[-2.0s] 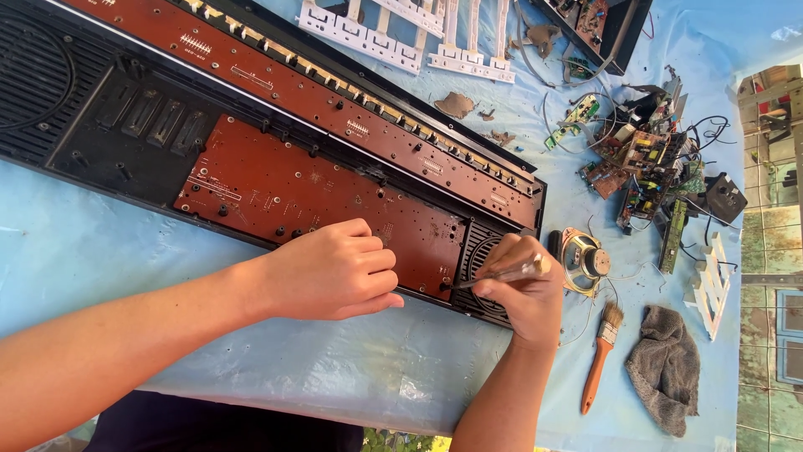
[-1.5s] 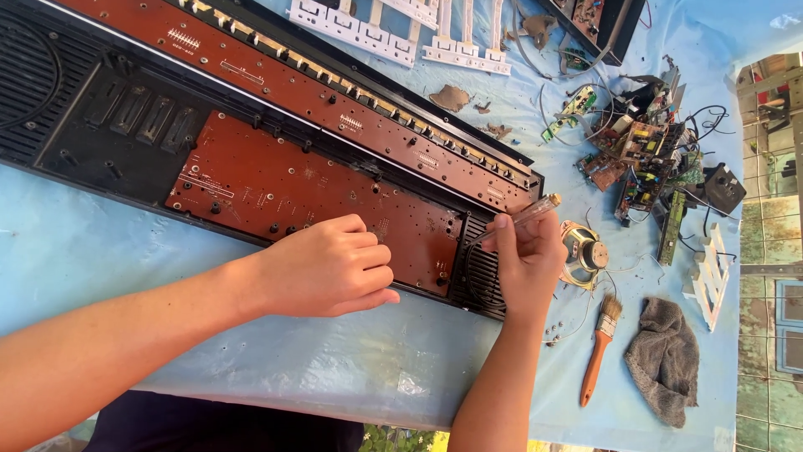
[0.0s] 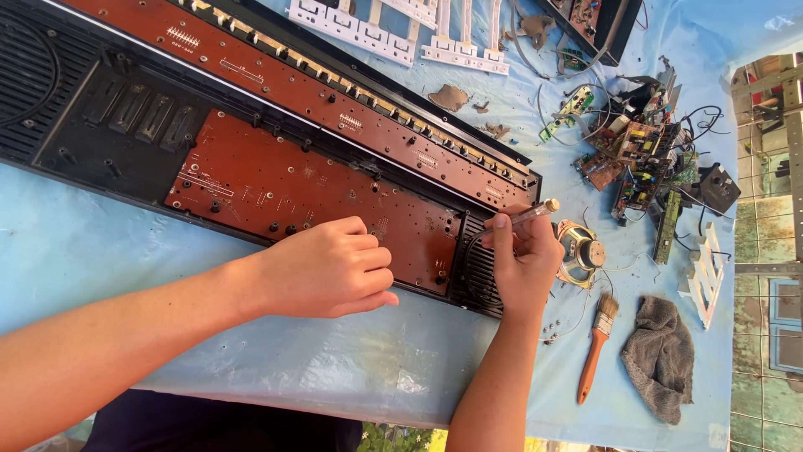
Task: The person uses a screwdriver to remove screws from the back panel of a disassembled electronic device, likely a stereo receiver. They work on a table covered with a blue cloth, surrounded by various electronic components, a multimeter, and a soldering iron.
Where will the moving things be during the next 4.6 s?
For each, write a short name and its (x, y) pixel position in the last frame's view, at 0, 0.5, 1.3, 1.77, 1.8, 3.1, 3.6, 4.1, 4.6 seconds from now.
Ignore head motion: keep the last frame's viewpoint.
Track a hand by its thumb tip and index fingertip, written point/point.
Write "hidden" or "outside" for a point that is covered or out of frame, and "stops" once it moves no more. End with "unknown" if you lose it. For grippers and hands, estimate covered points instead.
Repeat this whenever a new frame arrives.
right hand: (504, 216)/(502, 213) (513, 213)/(511, 210) (514, 210)/(513, 208) (521, 211)/(519, 209) (521, 211)/(519, 208) (516, 208)/(514, 206) (514, 211)/(512, 208) (510, 213)/(507, 211) (508, 214)/(505, 212)

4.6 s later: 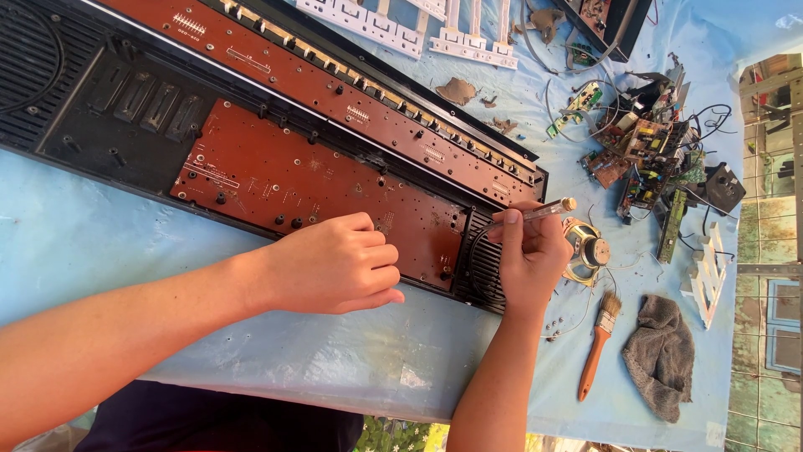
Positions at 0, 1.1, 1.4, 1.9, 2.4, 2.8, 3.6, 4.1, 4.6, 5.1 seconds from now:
clear-handled screwdriver: (532, 213) (528, 216) (523, 215) (524, 215) (526, 219) (518, 216) (514, 218) (511, 221) (524, 221) (524, 220)
right hand: (515, 211)/(512, 209) (511, 213)/(507, 215) (507, 214)/(502, 216) (508, 213)/(503, 215) (509, 215)/(504, 218) (503, 216)/(499, 220) (506, 215)/(497, 218) (493, 218)/(503, 209) (513, 211)/(521, 210) (513, 207)/(519, 210)

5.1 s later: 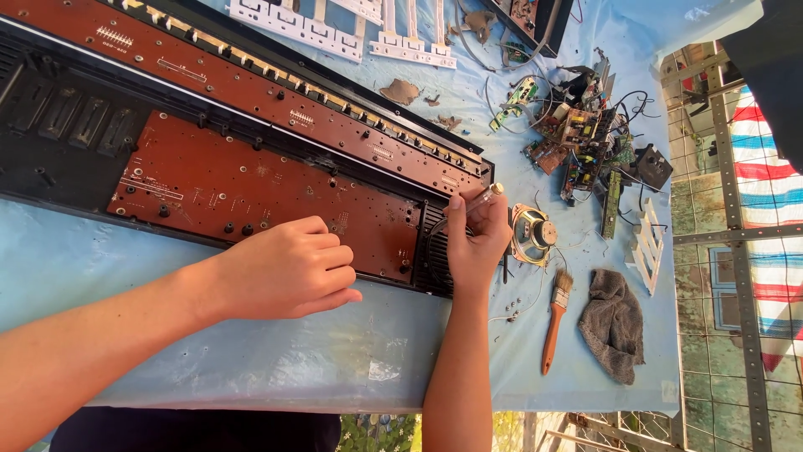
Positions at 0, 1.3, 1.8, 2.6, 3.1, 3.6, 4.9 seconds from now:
clear-handled screwdriver: (469, 207) (448, 212) (394, 206) (381, 219) (364, 183) stops
left hand: (353, 286)/(322, 282) (351, 297)/(340, 297) (343, 310)/(341, 310) (352, 341)/(327, 341) (359, 343)/(329, 339) (357, 338)/(326, 336) (360, 333)/(328, 327)
right hand: (458, 196)/(464, 199) (438, 205)/(435, 196) (387, 204)/(382, 199) (373, 221)/(365, 210) (356, 186)/(357, 179) (349, 185)/(350, 180) (357, 189)/(347, 177)

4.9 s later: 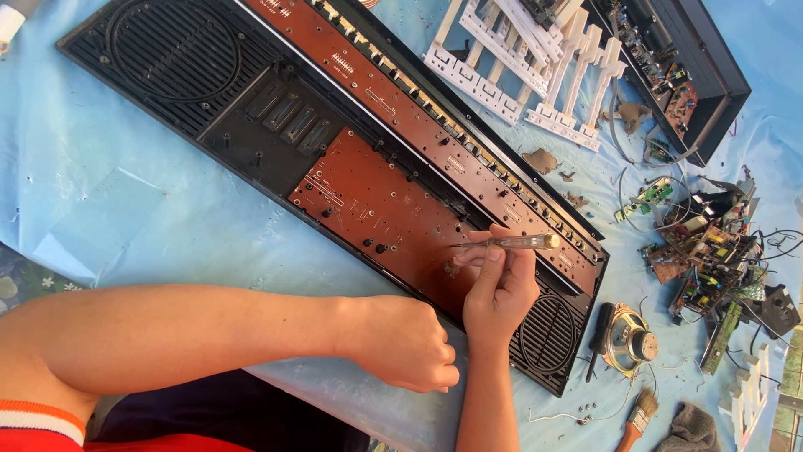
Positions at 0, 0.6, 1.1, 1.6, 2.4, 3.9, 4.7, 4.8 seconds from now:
clear-handled screwdriver: (504, 242) (496, 236) (505, 253) (522, 251) (506, 236) (541, 255) (587, 289) (590, 292)
left hand: (445, 381)/(417, 363) (445, 379)/(416, 363) (445, 381)/(415, 363) (443, 382)/(415, 365) (443, 384)/(417, 364) (442, 384)/(418, 366) (413, 445)/(420, 423) (434, 401)/(399, 399)
right hand: (499, 249)/(492, 234) (489, 244)/(483, 229) (473, 240)/(471, 251) (492, 244)/(505, 233) (504, 241)/(506, 223) (536, 247)/(549, 244) (583, 282)/(599, 289) (584, 286)/(604, 290)

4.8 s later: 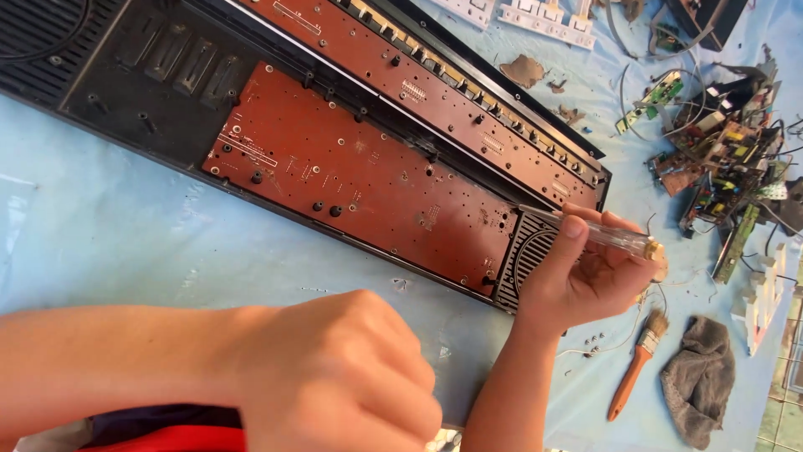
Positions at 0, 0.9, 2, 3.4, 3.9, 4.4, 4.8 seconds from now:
clear-handled screwdriver: (592, 231) (408, 190) (284, 92) hidden (272, 65) (283, 60) (284, 64)
left hand: (373, 446)/(346, 424) (268, 81)/(238, 88) (257, 88)/(272, 89) (193, 94)/(237, 83) (222, 15)/(222, 18) (252, 51)/(260, 61) (261, 55)/(267, 61)
right hand: (584, 226)/(609, 226) (392, 185)/(413, 174) (249, 85)/(282, 78) (212, 110)/(266, 106) (268, 47)/(282, 43) (271, 37)/(300, 42) (274, 44)/outside

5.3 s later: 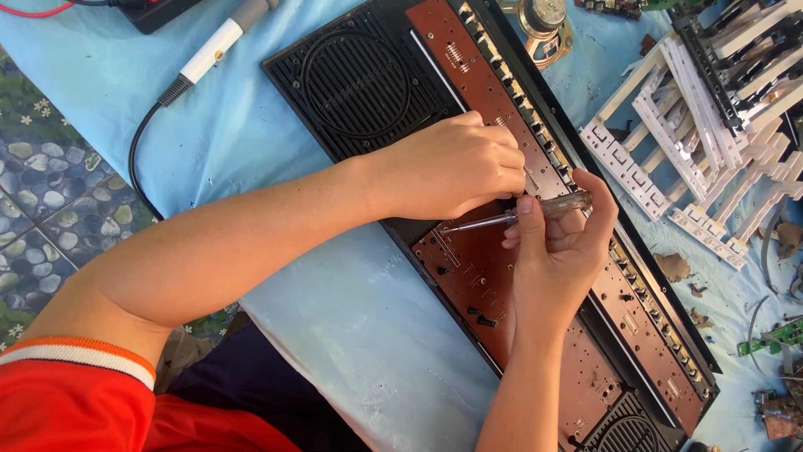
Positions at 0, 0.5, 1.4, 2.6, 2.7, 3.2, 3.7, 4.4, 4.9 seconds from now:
clear-handled screwdriver: (522, 213) (515, 214) (510, 258) (438, 304) (436, 302) (434, 287) (438, 293) (436, 278) (435, 276)
left hand: (513, 195)/(493, 197) (514, 195)/(489, 196) (508, 196)/(499, 198) (496, 190)/(509, 191) (497, 189)/(508, 192) (501, 188)/(508, 192) stops
right hand: (527, 198)/(570, 177) (523, 197)/(563, 177) (511, 278)/(514, 254) (437, 334)/(442, 293) (435, 333)/(441, 292) (428, 320)/(443, 280) (433, 323)/(445, 287) (417, 315)/(442, 283) (422, 320)/(442, 285)

